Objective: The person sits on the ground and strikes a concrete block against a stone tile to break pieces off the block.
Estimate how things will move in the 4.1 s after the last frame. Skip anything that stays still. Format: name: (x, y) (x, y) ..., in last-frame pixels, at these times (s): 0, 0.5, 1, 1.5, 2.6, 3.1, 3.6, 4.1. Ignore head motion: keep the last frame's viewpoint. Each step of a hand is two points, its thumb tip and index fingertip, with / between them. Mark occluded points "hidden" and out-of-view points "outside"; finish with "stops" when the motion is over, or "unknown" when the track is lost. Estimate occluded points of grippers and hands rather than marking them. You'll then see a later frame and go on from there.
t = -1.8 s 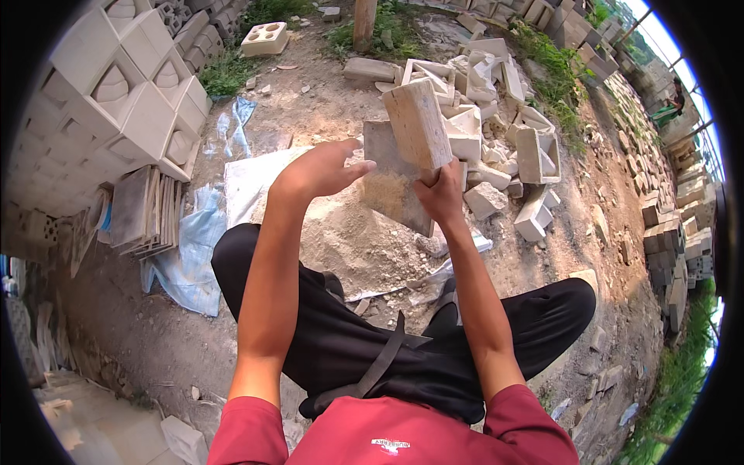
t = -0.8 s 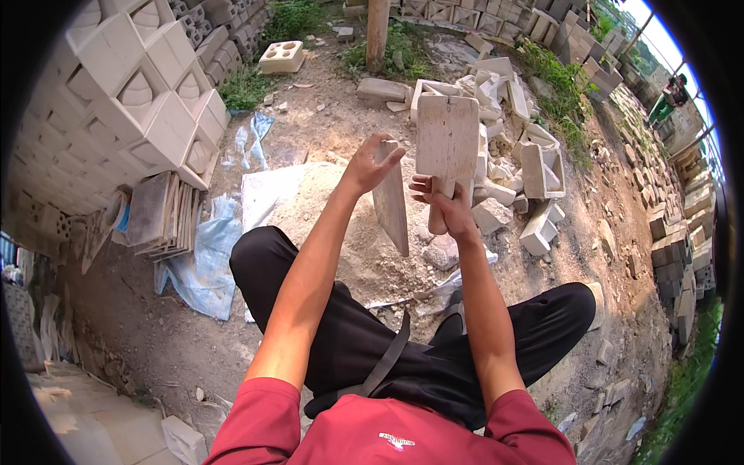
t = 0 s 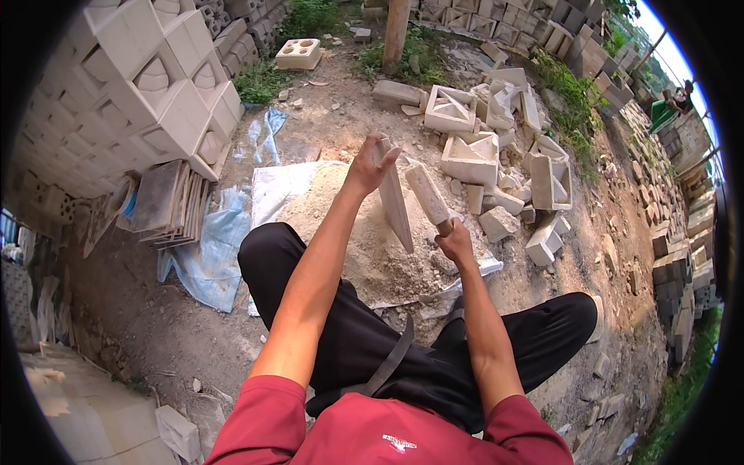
wooden mallet: (429, 198) (474, 192) (484, 167) (498, 179) (470, 218) (491, 238) stops
grey square stone tile: (394, 200) (402, 201) (431, 204) (436, 198) (435, 203) (433, 208) stops
left hand: (399, 153)/(381, 137) (408, 149)/(390, 133) (448, 165)/(448, 147) (390, 224)/(383, 213) (436, 223)/(428, 212) (427, 237)/(431, 215) (437, 230)/(437, 207) (436, 237)/(437, 215)
right hand: (438, 235)/(448, 226) (451, 206)/(457, 218) (452, 207)/(470, 203) (469, 207)/(484, 206) (465, 248)/(480, 243) (485, 271)/(495, 268) (489, 208)/(489, 207) (481, 208)/(485, 207)

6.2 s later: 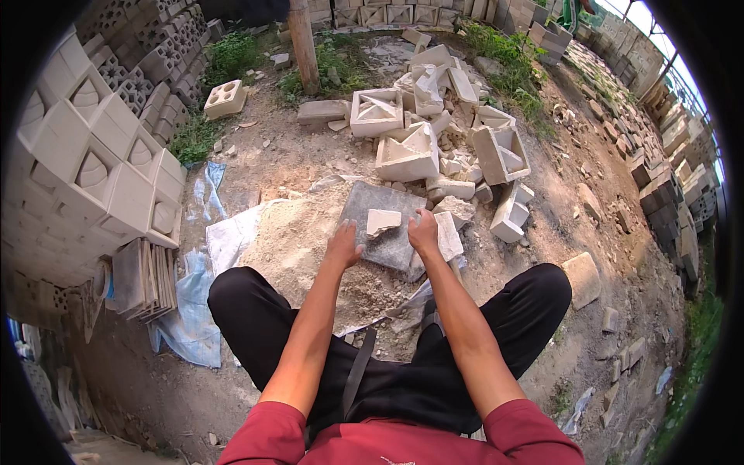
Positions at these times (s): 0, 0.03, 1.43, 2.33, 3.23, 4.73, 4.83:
wooden mallet: (448, 236) (448, 236) (421, 212) (392, 223) (393, 239) (394, 221) (395, 216)
small concrete block fragment: (384, 221) (384, 221) (363, 236) (361, 240) (365, 237) stops
left hand: (362, 246)/(353, 222) (362, 246)/(354, 221) (371, 243)/(348, 241) (363, 247)/(345, 250) (365, 248)/(349, 249) (362, 237)/(359, 227) (361, 238)/(357, 228)
right hand: (412, 218)/(419, 210) (415, 219)/(423, 209) (418, 251)/(428, 249) (387, 259)/(402, 254) (391, 271)/(407, 264) (388, 254)/(403, 248) (386, 251)/(401, 246)

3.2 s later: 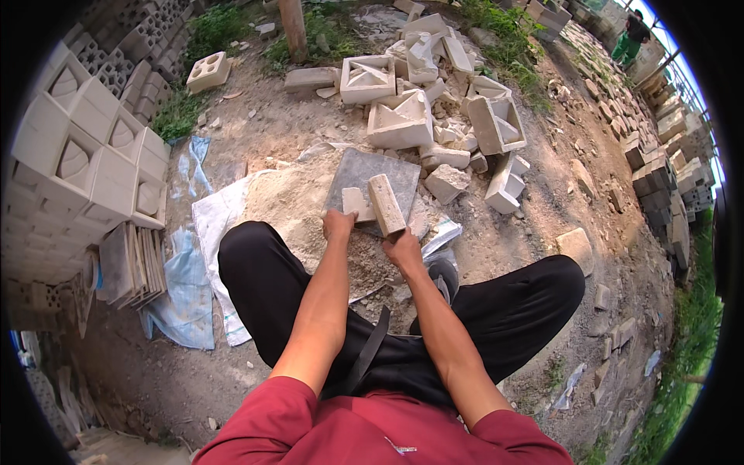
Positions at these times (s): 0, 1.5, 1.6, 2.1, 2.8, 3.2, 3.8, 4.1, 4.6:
wooden mallet: (387, 207) (388, 188) (389, 182) (386, 189) (384, 186) (383, 186) (392, 185) (388, 182) (382, 188)
left hand: (357, 215)/(339, 217) (354, 205)/(351, 194) (353, 206)/(349, 195) (353, 205)/(352, 195) (353, 205)/(347, 193) (351, 204)/(349, 194) (348, 204)/(347, 194) (352, 204)/(351, 193) (341, 203)/(337, 192)
right hand: (384, 240)/(401, 233) (381, 222)/(396, 216) (379, 219)/(395, 213) (378, 224)/(396, 217) (378, 223)/(394, 217) (377, 223)/(396, 214) (386, 219)/(395, 216) (384, 216)/(396, 210) (377, 219)/(392, 217)

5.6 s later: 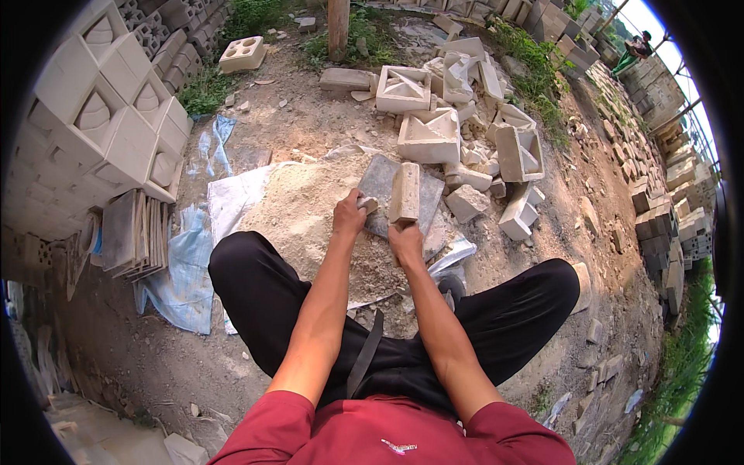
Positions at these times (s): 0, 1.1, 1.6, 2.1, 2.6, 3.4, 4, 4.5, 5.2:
wooden mallet: (405, 195) (414, 186) (396, 196) (401, 199) (402, 191) (409, 192) (423, 157) (405, 159) (409, 162)
small concrete block fragment: (367, 205) (341, 197) (340, 207) (346, 205) (341, 206) (346, 204) (347, 204) (346, 207) (349, 211)
left hand: (365, 208)/(362, 195) (346, 197)/(335, 195) (339, 203)/(324, 200) (341, 202)/(327, 199) (340, 203)/(326, 198) (345, 202)/(332, 195) (346, 203)/(333, 196) (343, 205)/(330, 198) (347, 210)/(335, 201)
right hand: (393, 227)/(407, 225) (407, 218)/(419, 219) (396, 229)/(414, 224) (399, 231)/(415, 224) (398, 226)/(415, 222) (398, 231)/(416, 227) (433, 196)/(445, 189) (438, 175)/(436, 171) (425, 199)/(436, 189)

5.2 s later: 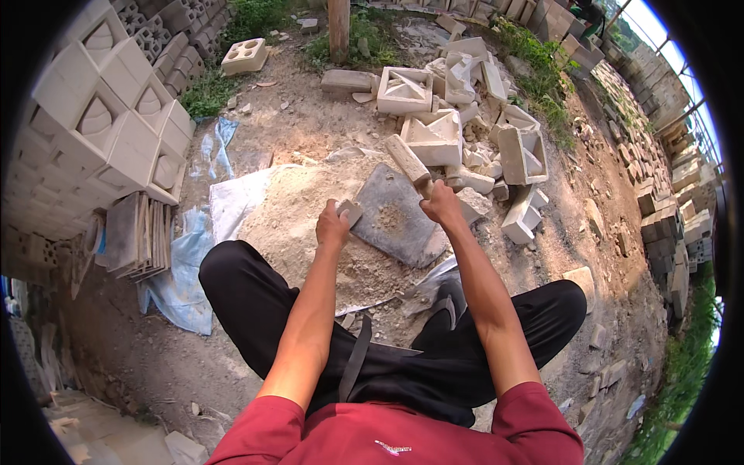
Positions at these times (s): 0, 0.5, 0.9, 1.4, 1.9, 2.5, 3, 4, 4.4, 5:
wooden mallet: (409, 163) (394, 188) (391, 192) (393, 202) (400, 193) (399, 199) (409, 203) (391, 192) (383, 204) (381, 198)
left hand: (346, 211)/(334, 203) (352, 219)/(348, 213) (354, 220)/(348, 211) (354, 220)/(348, 212) (351, 220)/(346, 212) (354, 219)/(350, 210) (358, 216)/(350, 207) (395, 241)/(386, 237) (385, 250)/(375, 242) (382, 248)/(373, 247)
right hand: (425, 201)/(437, 191) (388, 228)/(402, 221) (388, 233)/(399, 228) (393, 236)/(403, 233) (399, 231)/(409, 230) (401, 238)/(410, 233) (412, 225)/(428, 229) (454, 195)/(463, 187) (445, 190)/(456, 186) (451, 194)/(461, 190)

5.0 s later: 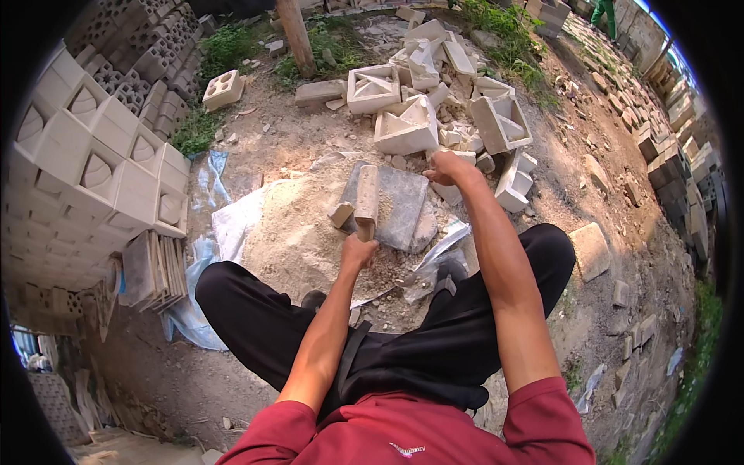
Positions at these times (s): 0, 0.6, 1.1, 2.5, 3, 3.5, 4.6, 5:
wooden mallet: (366, 196) (381, 204) (386, 198) (383, 193) (367, 196) (366, 190) (377, 192) (384, 198)

